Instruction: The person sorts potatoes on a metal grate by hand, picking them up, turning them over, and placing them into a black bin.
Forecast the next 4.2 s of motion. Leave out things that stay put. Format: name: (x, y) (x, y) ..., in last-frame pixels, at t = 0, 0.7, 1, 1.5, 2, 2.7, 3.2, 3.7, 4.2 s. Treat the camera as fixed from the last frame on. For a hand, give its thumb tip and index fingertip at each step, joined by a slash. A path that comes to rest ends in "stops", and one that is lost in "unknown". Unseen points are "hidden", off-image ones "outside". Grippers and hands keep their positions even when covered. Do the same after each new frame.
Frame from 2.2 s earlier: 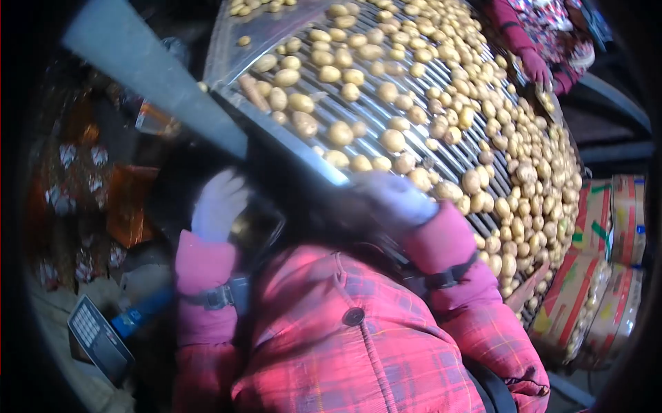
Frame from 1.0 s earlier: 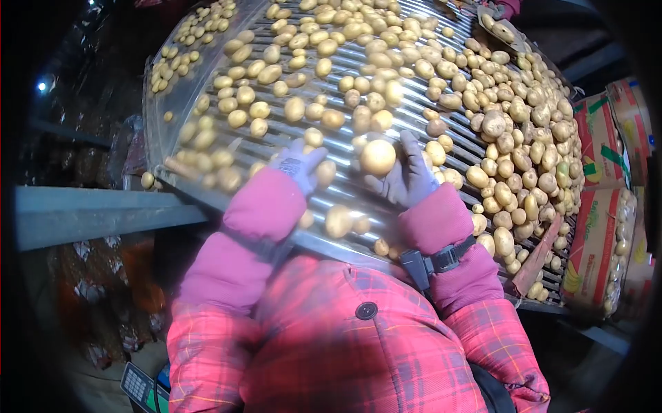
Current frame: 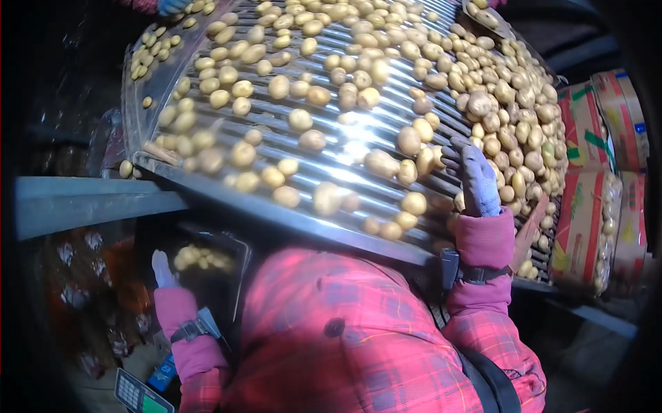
large yellow potato: (381, 163) (381, 163) (298, 154) (286, 162) (284, 180) (242, 196) (188, 276) (186, 312) (184, 298)
tan potato: (410, 140) (410, 140) (410, 140) (410, 140) (294, 144) (233, 162) (171, 261) (168, 305) (167, 288)
yellow potato: hidden hidden hidden hidden hidden (260, 170) (185, 256) (179, 297) (179, 280)
left hand: (163, 254)/(159, 249) (339, 201)/(336, 175) (288, 147)/(302, 126) (266, 134)/(288, 129) (271, 130)/(303, 131) (200, 159)/(240, 142) (155, 270)/(170, 247) (159, 314)/(164, 292) (157, 297)/(164, 277)
right hand: (465, 147)/(451, 141) (422, 180)/(432, 164) (375, 161)/(379, 147) (344, 113)/(355, 104) (336, 122)/(331, 107) (309, 126)/(309, 110) (281, 167)/(280, 150) (117, 251)/(124, 255) (197, 258)/(198, 255)

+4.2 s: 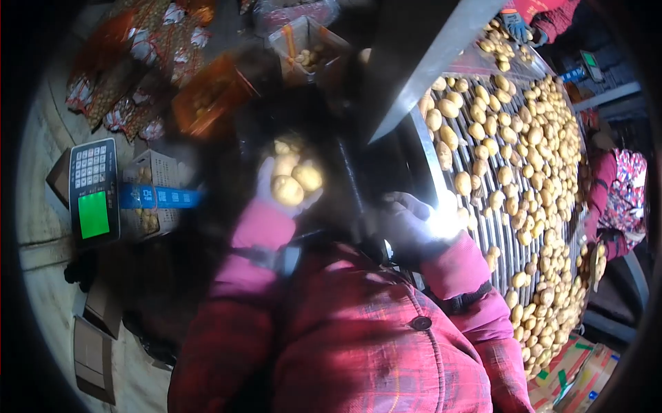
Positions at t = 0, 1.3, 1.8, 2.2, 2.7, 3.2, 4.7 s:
small yellow potato: hidden hidden (519, 302) (519, 302) (522, 274) (533, 266) hidden
left hand: (265, 158)/(293, 156) (383, 166)/(395, 171) (465, 242)/(465, 233) (466, 240)/(465, 233) (479, 239)/(481, 233) (510, 233)/(508, 230) (475, 273)/(486, 270)
right hand: (397, 205)/(385, 199) (515, 269)/(517, 263) (479, 313)/(496, 301) (519, 290)/(525, 285) (514, 281)/(525, 268) (527, 263)/(529, 254) (477, 367)/(486, 371)

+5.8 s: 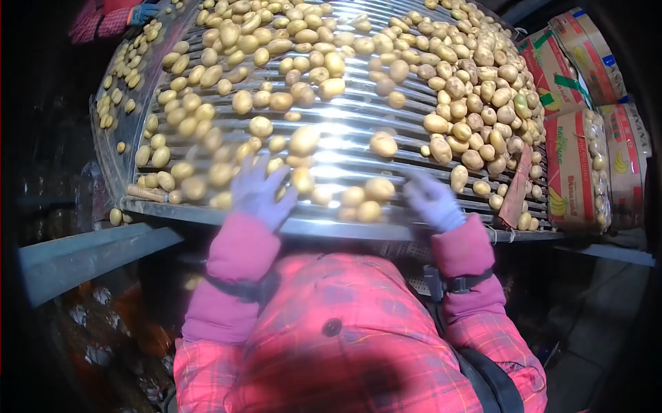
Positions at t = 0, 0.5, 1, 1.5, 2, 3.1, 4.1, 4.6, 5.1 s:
oblong yellow potato: (304, 140) (304, 140) (304, 140) (230, 157) (207, 154) (158, 228) (159, 325) hidden hidden
large tan potato: hidden hidden hidden hidden (256, 152) (220, 211) hidden hidden hidden
left hand: (291, 192)/(285, 169) (295, 192)/(286, 167) (309, 202)/(311, 177) (238, 160)/(251, 139) (207, 155)/(238, 142) (177, 210)/(194, 187) (173, 305)/(171, 301) (214, 228)/(196, 205) (243, 171)/(225, 146)
right hand: (416, 189)/(419, 171) (377, 144)/(387, 115) (367, 154)/(363, 140) (311, 151)/(298, 128) (268, 130)/(268, 120) (309, 182)/(291, 163) (245, 244)/(212, 237) (308, 139)/(306, 93) (264, 134)/(255, 86)

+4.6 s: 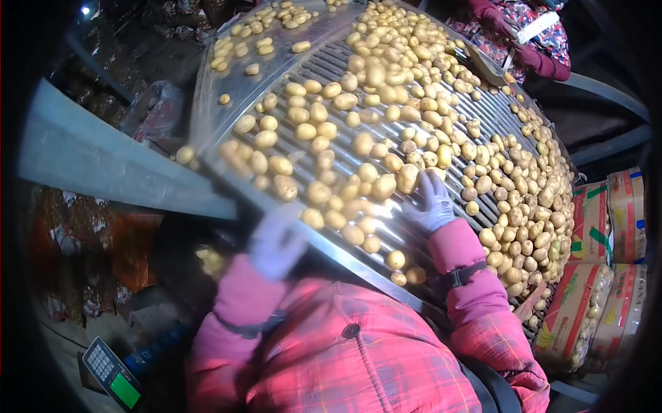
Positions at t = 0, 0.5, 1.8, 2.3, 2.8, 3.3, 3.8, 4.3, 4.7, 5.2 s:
large yellow potato: (384, 187) (384, 187) (361, 160) (222, 235) (137, 315) hidden hidden hidden hidden hidden
large oval potato: hidden hidden (403, 149) (283, 215) (156, 288) hidden hidden hidden hidden hidden
left hand: (300, 237)/(297, 209) (340, 202)/(336, 172) (329, 148)/(366, 158) (213, 205)/(257, 185) (136, 312)/(144, 288) (180, 242)/(201, 235) (346, 248)/(347, 229) (361, 212)/(366, 186) (321, 156)/(327, 139) (320, 143)/(324, 127)
right hand: (401, 207)/(420, 171) (372, 183)/(385, 140) (422, 157)/(404, 143) (345, 207)/(336, 196) (306, 246)/(289, 220) (317, 250)/(312, 228) (363, 258)/(350, 238) (431, 155)/(444, 142) (352, 132)/(352, 114) (366, 84)/(369, 68)

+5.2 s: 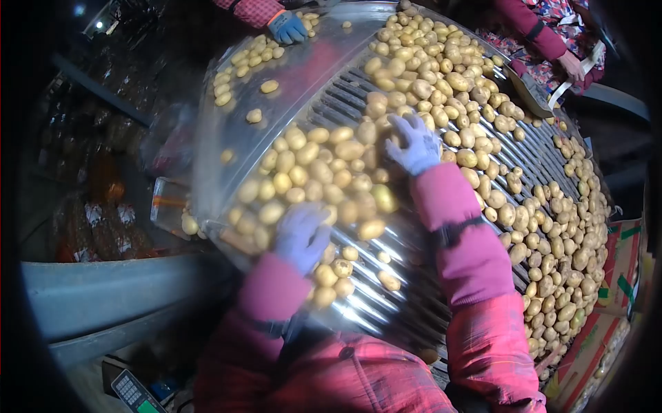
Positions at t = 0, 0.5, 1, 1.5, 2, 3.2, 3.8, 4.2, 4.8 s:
blemished brownish potato: (326, 215) (349, 275) (354, 276) (341, 282) (326, 284) (348, 319) (358, 337) (378, 340) (308, 363)
greenish potato: (384, 198) (384, 198) (384, 198) (384, 198) (343, 258) (332, 274) (343, 283) (373, 282) (316, 306)
large smooth potato: hidden hidden hidden hidden hidden (314, 328) (326, 338) (302, 321) (228, 336)
left hand: (329, 232)/(333, 213) (348, 254)/(360, 254) (362, 272)/(368, 255) (363, 289)/(360, 270) (324, 255)/(345, 244) (303, 297)/(339, 284) (321, 330)/(330, 302) (275, 297)/(330, 301) (206, 331)/(208, 321)
right hand: (387, 144)/(391, 120) (410, 138)/(418, 115) (474, 189)/(478, 167) (416, 207)/(411, 186) (356, 190)/(358, 168) (340, 300)/(324, 271) (363, 324)/(337, 293) (389, 331)/(372, 284) (304, 353)/(283, 318)

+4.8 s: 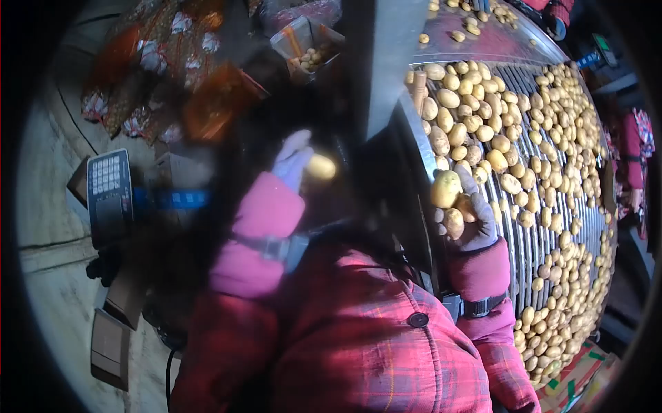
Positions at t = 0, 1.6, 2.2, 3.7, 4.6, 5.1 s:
left hand: (302, 144)/(309, 138) (347, 115)/(350, 123) (461, 193)/(472, 176) (493, 131)/(498, 137) (319, 131)/(313, 135) (485, 175)/(490, 185)
right hand: (486, 197)/(457, 165) (428, 204)/(442, 170) (469, 197)/(477, 168) (528, 177)/(535, 164) (531, 219)/(538, 209) (522, 164)/(526, 152)

